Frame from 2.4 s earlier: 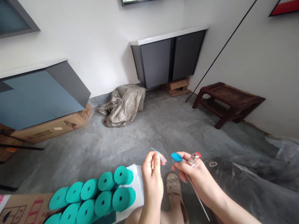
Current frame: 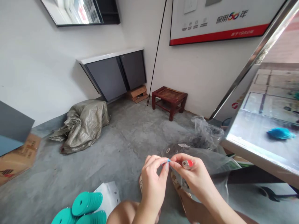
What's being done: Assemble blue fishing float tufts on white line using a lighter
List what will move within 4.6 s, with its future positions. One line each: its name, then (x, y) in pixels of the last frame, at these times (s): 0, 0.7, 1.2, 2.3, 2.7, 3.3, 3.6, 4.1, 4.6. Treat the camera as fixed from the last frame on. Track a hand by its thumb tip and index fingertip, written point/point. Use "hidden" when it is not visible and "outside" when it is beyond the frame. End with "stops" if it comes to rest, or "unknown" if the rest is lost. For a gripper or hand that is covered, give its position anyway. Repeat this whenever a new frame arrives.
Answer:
small bunch of short blue strands: (168, 161) (159, 165) hidden (155, 158) (159, 157) (152, 156) (152, 157) (143, 158) (131, 161)
lighter with red button: (188, 164) (184, 166) (178, 158) (177, 167) (179, 162) (173, 161) (169, 159) (163, 157) (150, 162)
left hand: (168, 162)/(171, 163) (168, 165)/(168, 166) (162, 160)/(161, 161) (154, 157)/(155, 171) (158, 159)/(161, 173) (153, 160)/(155, 172) (154, 160)/(157, 172) (145, 161)/(148, 171) (131, 163)/(134, 174)
right hand: (169, 161)/(172, 168) (164, 166)/(168, 171) (163, 159)/(160, 166) (159, 165)/(160, 162) (159, 160)/(158, 163) (154, 158)/(152, 159) (151, 158)/(151, 161) (146, 159)/(148, 157) (133, 162)/(135, 167)

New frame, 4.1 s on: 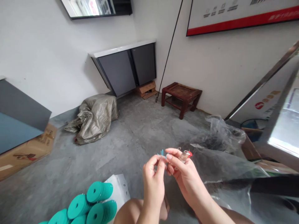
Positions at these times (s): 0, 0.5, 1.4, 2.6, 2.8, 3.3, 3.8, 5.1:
small bunch of short blue strands: (163, 154) (148, 156) (156, 157) (155, 159) (154, 158) (138, 161) (134, 159) (136, 159)
lighter with red button: (186, 156) (171, 159) (172, 153) (169, 151) (170, 152) (149, 164) (150, 159) (149, 163)
left hand: (164, 157)/(168, 169) (149, 158)/(152, 170) (156, 158)/(159, 171) (156, 160)/(160, 172) (155, 159)/(157, 172) (136, 161)/(139, 172) (135, 161)/(139, 171) (134, 160)/(137, 170)
right hand: (167, 155)/(167, 154) (152, 157)/(153, 163) (158, 152)/(160, 157) (156, 153)/(157, 157) (155, 152)/(156, 158) (149, 154)/(153, 174) (135, 161)/(137, 165) (149, 150)/(150, 170)

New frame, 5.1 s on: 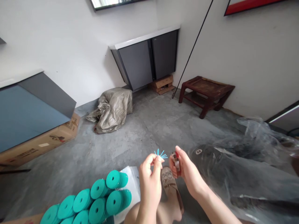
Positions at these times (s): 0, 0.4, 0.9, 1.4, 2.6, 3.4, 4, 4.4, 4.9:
small bunch of short blue strands: (161, 155) (161, 155) (161, 156) (162, 156) (165, 158) (167, 160) (170, 170) (172, 172) (172, 172)
lighter with red button: (176, 161) (172, 163) (172, 161) (171, 161) (173, 161) (175, 162) (176, 166) stops
left hand: (159, 155)/(162, 166) (159, 156)/(161, 167) (160, 156)/(161, 168) (160, 156)/(161, 168) (163, 158)/(165, 170) (166, 159)/(167, 171) (169, 169)/(169, 179) (170, 172)/(168, 182) (170, 172)/(168, 181)
right hand: (175, 147)/(177, 169) (172, 152)/(177, 171) (171, 153)/(176, 170) (172, 153)/(176, 170) (173, 154)/(179, 170) (174, 152)/(180, 169) (174, 155)/(181, 173) (175, 156)/(181, 176) (174, 157)/(182, 177)

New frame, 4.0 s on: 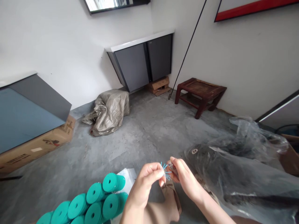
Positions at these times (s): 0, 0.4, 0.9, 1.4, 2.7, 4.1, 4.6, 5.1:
small bunch of short blue strands: (165, 170) (167, 172) (166, 172) (168, 175) (168, 160) (168, 164) (170, 169) (171, 172)
lighter with red button: (171, 166) (171, 167) (171, 167) (173, 167) (187, 163) (187, 159) (182, 162) (178, 165)
left hand: (163, 169)/(163, 180) (165, 173)/(163, 183) (165, 172)/(163, 182) (167, 175)/(166, 185) (171, 160)/(168, 174) (167, 162)/(165, 171) (168, 166)/(166, 174) (169, 169)/(167, 175)
right hand: (169, 156)/(175, 174) (169, 157)/(175, 176) (168, 158)/(176, 177) (170, 156)/(178, 175) (170, 161)/(171, 168) (170, 162)/(172, 167) (180, 150)/(179, 170) (176, 156)/(182, 176)

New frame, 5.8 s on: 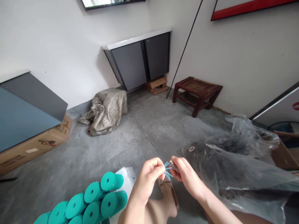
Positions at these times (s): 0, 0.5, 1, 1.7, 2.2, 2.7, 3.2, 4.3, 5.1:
small bunch of short blue strands: (167, 170) (167, 171) (168, 172) (167, 170) (165, 158) hidden hidden hidden hidden
lighter with red button: (172, 164) (172, 165) (172, 165) (172, 164) (183, 153) outside hidden hidden hidden
left hand: (165, 166)/(163, 173) (166, 169)/(164, 176) (166, 169)/(164, 176) (165, 167)/(163, 174) (162, 157)/(160, 167) unknown
right hand: (170, 155)/(178, 174) (170, 155)/(176, 173) (171, 156)/(177, 172) (171, 156)/(178, 173) (184, 142)/(178, 160) outside unknown

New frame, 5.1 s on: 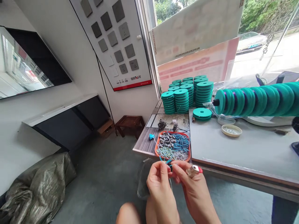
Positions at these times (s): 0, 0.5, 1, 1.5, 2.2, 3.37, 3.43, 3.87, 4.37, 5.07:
small bunch of short blue strands: (167, 162) (168, 162) (158, 167) (156, 169) (140, 178) (112, 186) (112, 185) (107, 187) (103, 190) (104, 189)
lighter with red button: (194, 170) (191, 177) (184, 174) (182, 178) (159, 192) (123, 208) (123, 203) (115, 193) (113, 195) (113, 198)
left hand: (166, 161)/(169, 168) (168, 163)/(168, 169) (155, 168)/(158, 173) (152, 170)/(155, 175) (136, 182)/(139, 185) (109, 188)/(113, 193) (108, 187)/(113, 191) (105, 187)/(109, 192) (100, 190)/(103, 194) (101, 190)/(105, 193)
right hand: (173, 165)/(171, 165) (169, 171)/(168, 175) (167, 172)/(166, 180) (164, 177)/(161, 181) (142, 196)/(139, 201) (111, 210)/(110, 209) (109, 208)/(109, 208) (103, 197)/(106, 203) (111, 187)/(111, 201) (112, 191)/(114, 207)

